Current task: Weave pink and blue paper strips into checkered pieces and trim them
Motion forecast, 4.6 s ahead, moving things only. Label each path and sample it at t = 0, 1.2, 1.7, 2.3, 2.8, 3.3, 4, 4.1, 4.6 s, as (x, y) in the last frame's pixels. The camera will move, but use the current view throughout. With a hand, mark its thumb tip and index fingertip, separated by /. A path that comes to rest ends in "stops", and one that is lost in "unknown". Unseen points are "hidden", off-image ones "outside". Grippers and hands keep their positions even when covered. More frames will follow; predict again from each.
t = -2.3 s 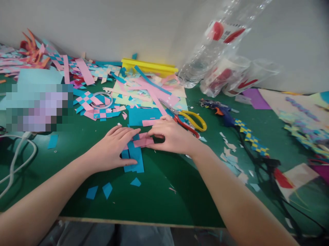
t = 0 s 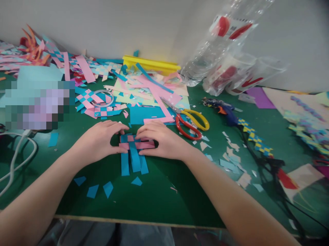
pink and blue woven paper piece: (133, 150) (134, 151) (136, 151) (139, 153) (143, 139) (138, 121) (137, 121) (136, 122) (128, 147)
left hand: (129, 149)/(128, 131) (116, 134)/(125, 131) (125, 138)/(130, 132) (130, 141)/(139, 143) (128, 134)/(134, 133) (127, 129)/(128, 133) (129, 135)/(132, 119) (128, 133)/(132, 115) (87, 102)/(97, 102)
right hand: (139, 154)/(136, 142) (139, 149)/(139, 143) (140, 148)/(139, 144) (144, 142)/(139, 143) (161, 129)/(140, 130) (139, 149)/(135, 122) (142, 132)/(141, 134) (143, 133)/(140, 133) (143, 137)/(129, 137)

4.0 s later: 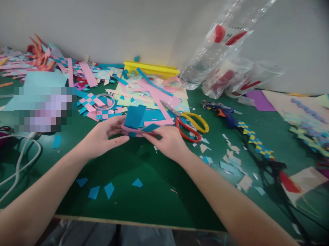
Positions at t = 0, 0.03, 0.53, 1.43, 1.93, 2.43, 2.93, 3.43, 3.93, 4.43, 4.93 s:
pink and blue woven paper piece: (137, 124) (137, 125) (129, 149) (128, 147) (131, 145) (132, 146) (132, 146) (130, 150) stops
folded pink paper strip: (159, 123) (159, 123) (159, 123) (159, 123) (153, 124) (155, 124) (156, 114) (140, 126) (133, 136) (110, 116) (102, 110)
left hand: (130, 137)/(133, 122) (129, 136)/(132, 118) (90, 106)/(99, 106) (86, 110)/(67, 86) (133, 149)/(138, 136) (134, 148)/(140, 135) (125, 132)/(132, 119) (138, 144)/(136, 136) (131, 132)/(131, 133) (117, 117)/(119, 122) (108, 110)/(108, 115)
right hand: (142, 135)/(142, 136) (143, 135)/(140, 136) (144, 139)/(130, 139) (131, 159)/(123, 140) (161, 121)/(153, 117) (161, 125)/(155, 117) (162, 117)/(156, 117) (140, 134)/(144, 122) (141, 130)/(141, 131) (150, 127)/(141, 135) (128, 164)/(125, 138)

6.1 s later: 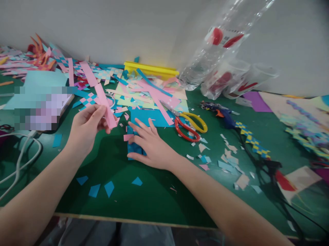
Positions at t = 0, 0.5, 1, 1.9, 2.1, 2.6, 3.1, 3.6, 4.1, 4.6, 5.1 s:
pink and blue woven paper piece: (133, 141) (135, 139) (140, 139) (138, 139) (139, 142) (142, 145) (146, 144) (146, 145) (147, 146) (143, 146) (141, 140)
folded pink paper strip: (106, 107) (101, 103) (123, 114) (116, 126) (114, 126) (118, 126) (125, 137) (132, 138) (133, 141) (135, 143) (130, 135)
left hand: (107, 106)/(110, 116) (106, 108)/(109, 112) (113, 115)/(115, 116) (107, 128)/(108, 131) (107, 126)/(109, 127) (107, 128)/(106, 130) (118, 136)/(116, 140) (126, 138)/(122, 145) (126, 141)/(124, 145) (127, 142)/(127, 146) (123, 135)/(121, 138)
right hand: (127, 156)/(129, 143) (136, 141)/(135, 140) (153, 123)/(150, 129) (144, 136)/(134, 128) (145, 138)/(135, 128) (149, 135)/(137, 128) (154, 130)/(143, 126) (151, 131)/(141, 127) (149, 131)/(141, 125) (146, 131)/(139, 125) (146, 129)/(142, 129)

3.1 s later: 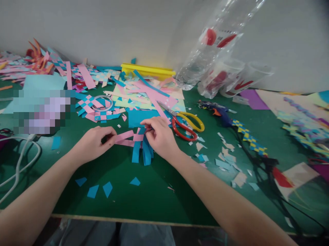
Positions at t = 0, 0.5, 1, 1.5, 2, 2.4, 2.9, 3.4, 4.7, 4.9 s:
pink and blue woven paper piece: (142, 144) (144, 145) (144, 146) (141, 146) (138, 140) (136, 140) (133, 141) (134, 141) (137, 142) (137, 141)
folded pink paper strip: (122, 138) (128, 139) (130, 141) (131, 144) (127, 136) (125, 133) (126, 132) (126, 135) (133, 141) (133, 141)
left hand: (116, 137)/(114, 141) (123, 139)/(120, 146) (124, 141)/(122, 146) (124, 143)/(125, 147) (120, 136)/(119, 139) (118, 135)/(117, 139) (118, 136)/(117, 141) (121, 136)/(119, 140) (129, 164)/(131, 127) (129, 163)/(132, 128)
right hand: (151, 130)/(140, 126) (148, 132)/(139, 128) (147, 131)/(138, 126) (144, 132)/(136, 126) (143, 130)/(139, 130) (138, 134)/(139, 132) (132, 149)/(130, 131) (141, 134)/(137, 128) (151, 148)/(148, 130) (150, 139)/(146, 130)

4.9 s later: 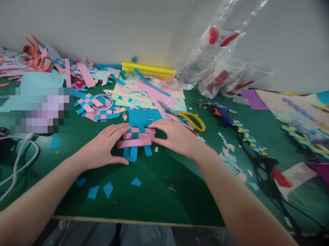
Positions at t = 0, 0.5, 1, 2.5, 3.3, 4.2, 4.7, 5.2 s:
folded pink paper strip: (134, 143) (132, 141) (132, 141) (133, 143) (134, 149) stops
left hand: (129, 163)/(132, 128) (128, 161)/(133, 130) (127, 158)/(131, 129) (124, 151)/(125, 144) (123, 146)/(122, 135) (123, 144)/(126, 130) stops
right hand: (150, 139)/(147, 130) (148, 131)/(142, 128) (148, 133)/(150, 135) (146, 130)/(140, 125) (142, 136)/(139, 130) (140, 146)/(139, 146) (141, 146)/(140, 147) (139, 146)/(138, 144)

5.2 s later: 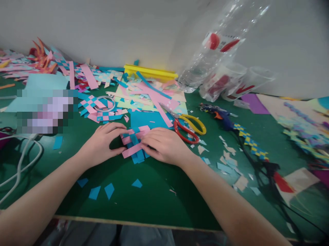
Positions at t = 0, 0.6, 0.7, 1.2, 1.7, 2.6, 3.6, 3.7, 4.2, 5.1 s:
pink and blue woven paper piece: (136, 141) (132, 146) (132, 147) (131, 150) (130, 148) (130, 147) (129, 147) (129, 147) (128, 144) (131, 145)
folded pink paper strip: (134, 150) (129, 154) (129, 154) (130, 157) (128, 153) (129, 157) (133, 161) stops
left hand: (125, 146)/(129, 133) (127, 148)/(135, 140) (127, 147)/(135, 141) (124, 154)/(135, 142) (123, 150)/(134, 142) (122, 150)/(134, 140) (122, 146)/(135, 137) (122, 146)/(136, 137) (118, 148)/(119, 127) (122, 145)/(124, 129)
right hand: (141, 147)/(140, 145) (142, 148)/(138, 144) (142, 148)/(140, 146) (143, 148)/(140, 146) (143, 148)/(142, 149) (141, 151)/(141, 151) (144, 151)/(146, 155) (143, 153)/(146, 155) (141, 151)/(140, 148) (143, 167)/(146, 153)

